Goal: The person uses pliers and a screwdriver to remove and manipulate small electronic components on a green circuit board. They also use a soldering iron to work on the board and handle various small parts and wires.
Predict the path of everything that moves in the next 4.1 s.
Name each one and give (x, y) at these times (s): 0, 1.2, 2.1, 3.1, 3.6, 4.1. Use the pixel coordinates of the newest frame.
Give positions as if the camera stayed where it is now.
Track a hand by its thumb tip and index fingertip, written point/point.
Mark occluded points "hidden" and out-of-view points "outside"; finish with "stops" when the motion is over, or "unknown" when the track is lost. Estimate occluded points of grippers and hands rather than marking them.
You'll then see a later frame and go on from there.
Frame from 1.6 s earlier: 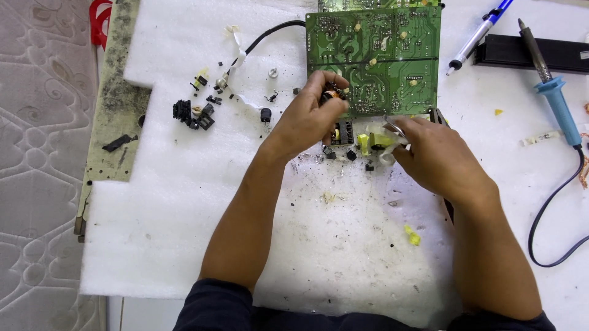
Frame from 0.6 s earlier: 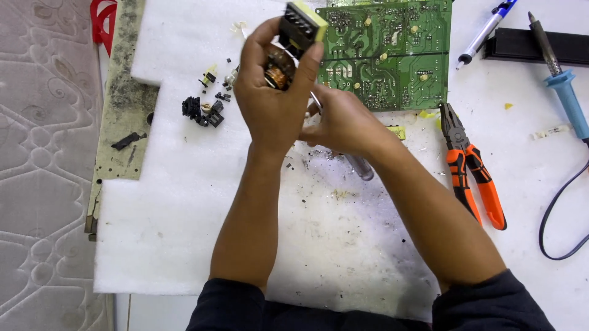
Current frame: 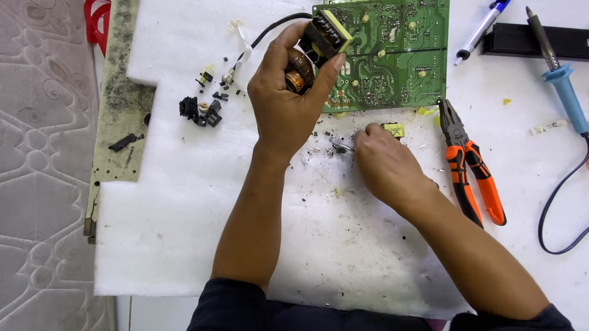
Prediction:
copper wire coil on black bobbin: (297, 74) (313, 91) hidden hidden hidden hidden
black transformer with yellow band: (327, 35) (345, 64) (367, 135) stops
screwdriver with clear and red handle: (346, 146) (366, 126) (433, 87) (515, 117) (477, 106) (489, 111)
curled yellow tape strip: (425, 111) (425, 111) (418, 109) (454, 134) stops
left hand: (337, 60)/(308, 28) (353, 85)/(338, 57) (331, 120)/(333, 117) (337, 129)/(332, 128) (271, 90)/(264, 88) (304, 131)/(292, 86)
right hand: (376, 154)/(365, 159) (384, 140)/(369, 129) (413, 114)/(444, 91) (476, 83)/(478, 84) (442, 103)/(440, 101) (446, 98)/(446, 91)

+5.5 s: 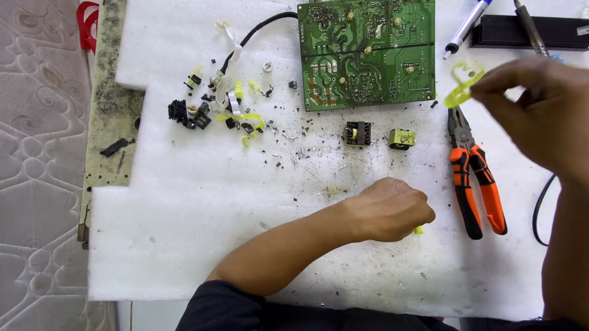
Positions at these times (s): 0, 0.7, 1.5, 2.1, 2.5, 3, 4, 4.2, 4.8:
copper wire coil on black bobbin: hidden hidden (260, 52) (306, 63) (376, 96) (386, 112) (390, 102) (389, 104) (383, 91)
screwdriver with clear and red handle: hidden (272, 75) (310, 111) (379, 155) hidden hidden (510, 142) stops
curled yellow tape strip: (462, 86) (257, 105) hidden hidden hidden hidden hidden hidden hidden
left hand: (398, 208)/(401, 221) (250, 102)/(231, 92) (247, 55)/(259, 16) (294, 65)/(314, 30) (368, 109)/(381, 70) (385, 129)/(387, 100) (386, 120)/(387, 95) (386, 120)/(388, 97) (369, 87)/(379, 90)
right hand: (473, 91)/(475, 90) (289, 83)/(266, 80) (307, 114)/(295, 110) (335, 101)/(329, 109) (562, 127)/(526, 93) (471, 119)/(475, 114) (404, 111)/(402, 97) (433, 115)/(432, 95) (445, 195)/(469, 187)

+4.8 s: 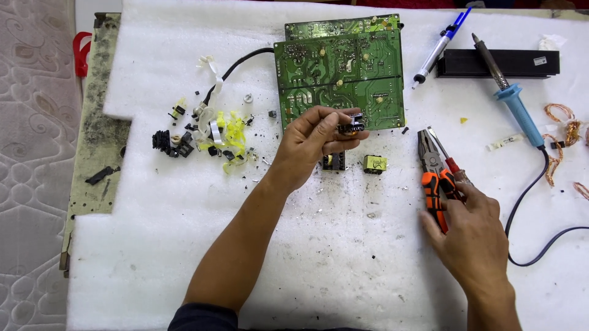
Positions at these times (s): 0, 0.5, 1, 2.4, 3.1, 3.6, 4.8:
copper wire coil on black bobbin: (352, 124) (357, 125) (355, 125) hidden hidden (325, 134) (335, 147)
orange and black pliers: (438, 181) (418, 188) (384, 194) (370, 203) (372, 207) (380, 194) (367, 212)
left hand: (338, 120)/(348, 123) (350, 138)/(353, 128) (351, 138)/(341, 138) (343, 124)/(330, 139) (346, 124)/(323, 157) (317, 103)/(332, 139) (331, 136)/(344, 151)
right hand: (421, 218)/(445, 209) (443, 224)/(424, 193) (407, 228)/(398, 229) (383, 241)/(386, 236) (388, 241)/(386, 242) (392, 229)/(379, 213) (395, 247)/(360, 225)

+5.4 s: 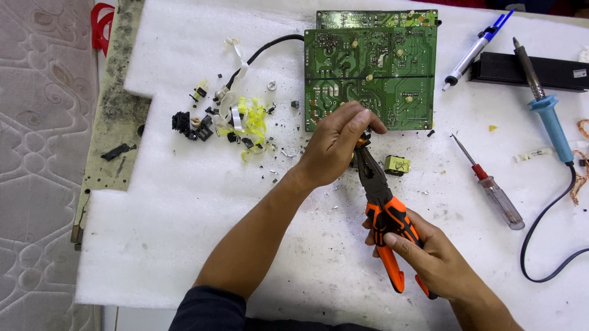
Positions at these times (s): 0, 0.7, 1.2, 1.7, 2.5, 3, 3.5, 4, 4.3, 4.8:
orange and black pliers: (386, 211) (398, 232) (384, 209) (387, 207) (389, 214) (386, 213) (395, 224) (370, 212) (365, 210) (368, 206)
left hand: (361, 113)/(381, 130) (378, 144)/(351, 163) (365, 116)/(371, 142) (361, 114)/(372, 140) (367, 115)/(375, 143) (378, 126)/(361, 149) (374, 134)/(376, 150) (349, 116)/(363, 135) (346, 112)/(370, 134) (350, 106)/(367, 132)
right hand: (389, 238)/(373, 212) (404, 256)/(383, 241) (394, 238)/(378, 207) (393, 238)/(380, 204) (393, 235)/(372, 220) (381, 233)/(370, 216) (404, 243)/(371, 236) (366, 230)/(348, 214) (361, 229)/(346, 205) (372, 227)/(344, 203)

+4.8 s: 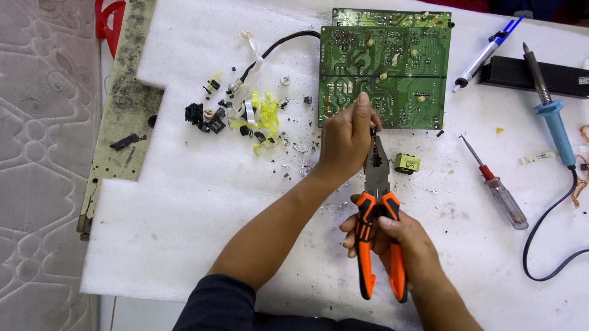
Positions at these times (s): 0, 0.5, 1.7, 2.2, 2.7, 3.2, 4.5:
copper wire coil on black bobbin: (373, 131) hidden (360, 119) (353, 115) hidden hidden hidden
orange and black pliers: (378, 202) (385, 199) (405, 199) (390, 183) (385, 186) (386, 186) (395, 195)
left hand: (366, 102)/(379, 129) (366, 97)/(365, 119) (355, 90)/(364, 117) (344, 87)/(359, 114) (358, 95)/(357, 119) (372, 108)/(358, 119) (383, 110)/(368, 130)
right hand: (383, 222)/(354, 198) (389, 224)/(374, 203) (420, 213)/(390, 192) (402, 196)/(381, 175) (394, 202)/(378, 187) (394, 200)/(375, 184) (383, 210)/(382, 207)

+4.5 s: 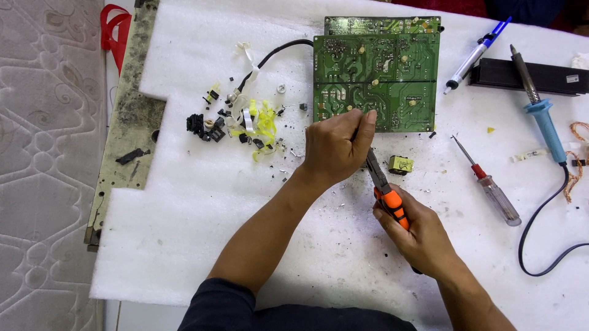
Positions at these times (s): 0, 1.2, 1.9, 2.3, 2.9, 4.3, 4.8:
copper wire coil on black bobbin: hidden (368, 125) (361, 104) (359, 108) (373, 117) (361, 103) (368, 112)
orange and black pliers: (389, 198) (404, 194) (399, 195) (454, 170) hidden (488, 189) (488, 189)
left hand: (372, 118)/(359, 137) (372, 130)/(374, 130) (360, 107)/(370, 100) (354, 110)/(368, 99) (368, 122)/(374, 105) (353, 101)/(365, 93) (372, 119)/(372, 104)
right hand: (378, 212)/(377, 209) (397, 210)/(385, 200) (403, 215)/(401, 200) (450, 183)/(446, 172) (394, 139)/(398, 106) (433, 127)/(427, 107) (403, 133)/(397, 122)

